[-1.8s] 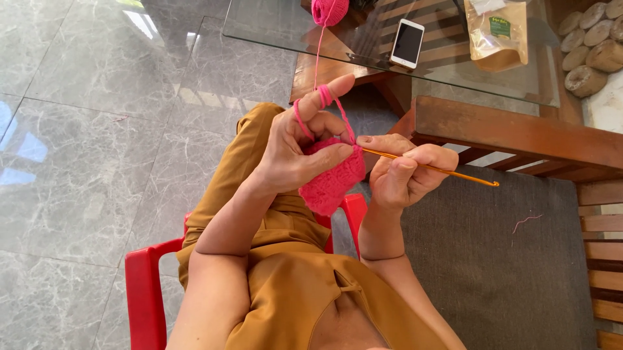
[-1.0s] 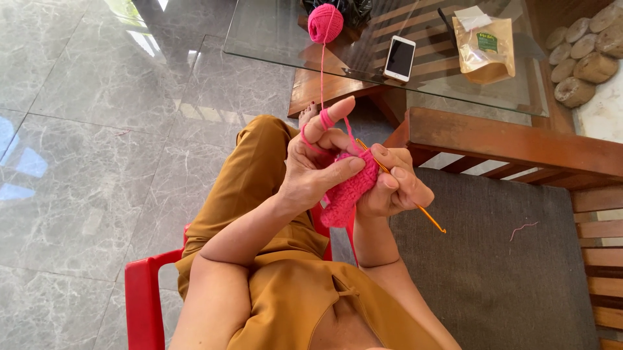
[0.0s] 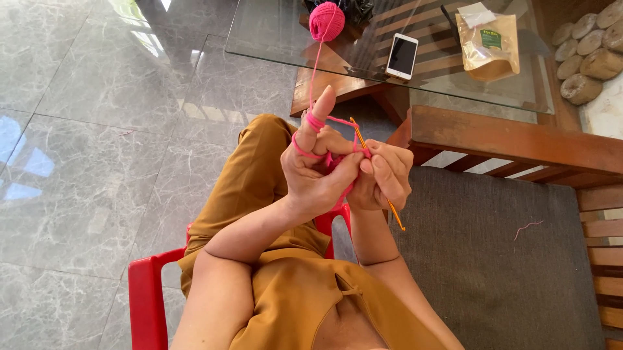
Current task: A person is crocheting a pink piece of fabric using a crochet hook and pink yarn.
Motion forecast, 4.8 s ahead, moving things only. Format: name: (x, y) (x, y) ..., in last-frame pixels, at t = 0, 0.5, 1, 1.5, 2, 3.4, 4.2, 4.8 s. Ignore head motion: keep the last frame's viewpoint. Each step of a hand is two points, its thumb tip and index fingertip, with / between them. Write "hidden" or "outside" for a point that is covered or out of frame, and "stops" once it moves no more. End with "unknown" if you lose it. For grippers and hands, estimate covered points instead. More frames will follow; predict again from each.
orange crochet hook: (378, 174) (392, 166) (394, 173) (415, 169) (418, 191) (396, 134) (379, 161) (402, 124)
pink crocheted fabric piece: (344, 179) (349, 192) (351, 189) (343, 191) (335, 196) (347, 152) (339, 145) (352, 172)
left hand: (361, 151)/(333, 97) (365, 158)/(314, 81) (366, 170)/(344, 92) (356, 168)/(327, 80) (352, 172)/(337, 88) (373, 135)/(357, 105) (361, 133)/(330, 87) (360, 151)/(342, 89)
right hand: (361, 161)/(373, 159) (374, 160)/(380, 157) (386, 178)/(388, 166) (404, 175)/(404, 166) (402, 192)/(406, 179) (393, 131)/(385, 133) (356, 145)/(361, 139) (409, 123)/(396, 123)

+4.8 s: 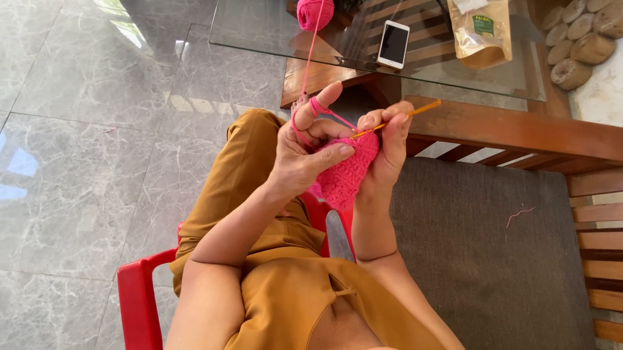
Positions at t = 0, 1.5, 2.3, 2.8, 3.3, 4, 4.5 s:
orange crochet hook: (395, 119) (393, 169) (388, 143) (401, 146) (380, 140) (428, 139) (428, 155)
pink crocheted fabric piece: (345, 171) (333, 177) (338, 178) (343, 179) (332, 180) (369, 192) (373, 207)
left hand: (352, 150)/(331, 84) (341, 160)/(336, 107) (351, 145)/(350, 109) (330, 136)/(333, 140) (297, 106)/(292, 114) (290, 101)/(283, 70) (322, 124)/(312, 137)
right hand: (402, 118)/(389, 118) (374, 167)/(384, 159) (382, 139)/(387, 139) (392, 143)/(398, 144) (367, 137)/(376, 140) (428, 136)/(428, 141) (441, 153)/(434, 153)

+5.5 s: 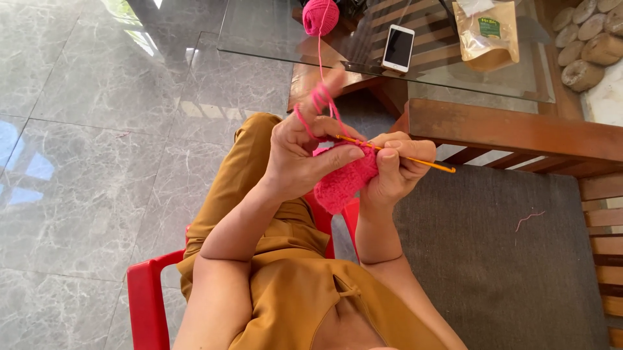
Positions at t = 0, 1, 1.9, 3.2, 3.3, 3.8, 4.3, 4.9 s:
orange crochet hook: (396, 154) (386, 170) (434, 168) (398, 169) (400, 160) (422, 153) (432, 178) (440, 172)
pink crocheted fabric piece: (344, 176) (340, 173) (342, 195) (350, 195) (348, 195) (345, 196) (339, 197) (345, 197)
left hand: (360, 154)/(354, 98) (360, 152)/(361, 134) (363, 167)/(353, 97) (363, 171)/(330, 148) (363, 169)/(329, 143) (357, 175)/(326, 139) (353, 179)/(320, 140) (326, 118)/(338, 82)
right hand: (387, 150)/(394, 149) (374, 161)/(385, 163) (436, 173)/(429, 165) (401, 181)/(401, 171) (410, 170)/(400, 160) (432, 160)/(418, 154) (431, 184)/(427, 174) (443, 177)/(435, 168)

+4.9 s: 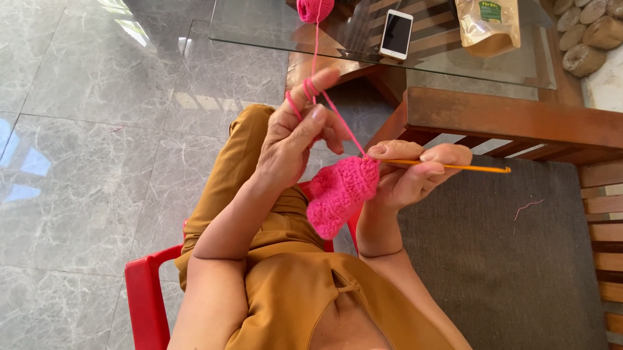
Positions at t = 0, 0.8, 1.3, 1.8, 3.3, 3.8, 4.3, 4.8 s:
orange crochet hook: (438, 165) (422, 165) (412, 170) (417, 179) (420, 185) (425, 150) (403, 125) (400, 122)
pink crocheted fabric piece: (342, 192) (338, 193) (329, 190) (320, 196) (323, 189) (330, 193) (334, 192) (332, 189)
left hand: (320, 111)/(332, 73) (361, 166)/(284, 67) (346, 171)/(284, 53) (343, 171)/(315, 64) (342, 161)/(348, 105) (350, 173)/(349, 101) (355, 168)/(342, 90) (349, 157)/(347, 101)
right hand: (442, 170)/(433, 161) (421, 164)/(414, 155) (400, 175)/(403, 160) (404, 182)/(407, 170) (401, 175)/(408, 172) (419, 155)/(417, 150) (414, 125)/(403, 124) (410, 120)/(400, 121)

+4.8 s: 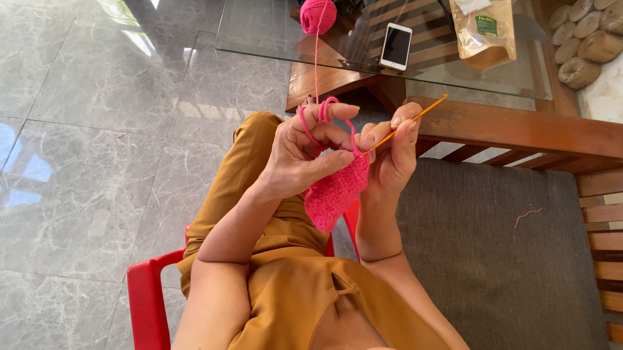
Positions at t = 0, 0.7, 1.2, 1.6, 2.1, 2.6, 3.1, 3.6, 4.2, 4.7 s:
orange crochet hook: (403, 126) (377, 124) (396, 124) (409, 136) (401, 133) (393, 130) (380, 136) (359, 149) (375, 150) (403, 156)
pink crocheted fabric piece: (337, 190) (330, 174) (333, 179) (334, 176) (336, 177) (334, 180) (338, 166) (332, 169) (335, 176) (329, 180)
left hand: (354, 159)/(352, 105) (343, 150)/(333, 92) (344, 153)/(336, 103) (343, 144)/(332, 101) (355, 153)/(344, 109) (346, 145)/(342, 113) (352, 150)/(294, 69) (339, 137)/(306, 71) (347, 144)/(311, 71) (340, 148)/(301, 64)
right hand: (412, 124)/(402, 125) (386, 118)/(379, 119) (400, 123)/(399, 122) (405, 132)/(407, 132) (401, 132)/(402, 130) (395, 129)/(394, 129) (372, 135)/(381, 135) (341, 146)/(354, 144) (369, 149)/(377, 147) (397, 156)/(400, 146)

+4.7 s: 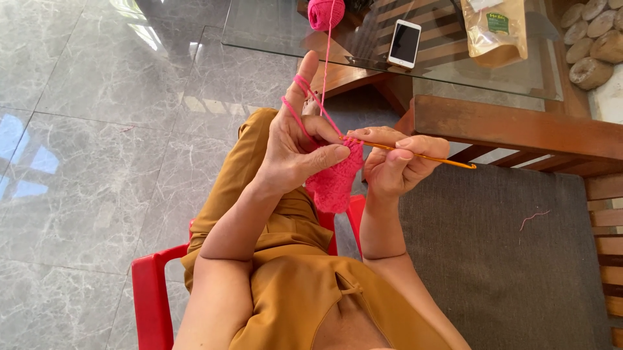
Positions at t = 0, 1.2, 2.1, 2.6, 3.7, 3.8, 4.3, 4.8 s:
orange crochet hook: (411, 154) (386, 117) (399, 121) (415, 128) (361, 153) (367, 153) (404, 160) (389, 131)
pink crocheted fabric piece: (334, 177) (338, 168) (348, 172) (341, 164) (335, 156) (337, 160) (324, 168) (333, 182)
left hand: (346, 144)/(308, 57) (361, 151)/(334, 66) (361, 156)/(348, 83) (347, 156)/(344, 94) (344, 140)/(321, 83) (353, 151)/(335, 89) (331, 140)/(341, 109) (345, 145)/(350, 104)
right hand: (404, 154)/(408, 144) (394, 114)/(388, 115) (414, 119)/(403, 118) (426, 128)/(412, 128) (347, 150)/(358, 151) (353, 153)/(356, 148) (398, 150)/(399, 155) (392, 125)/(401, 127)

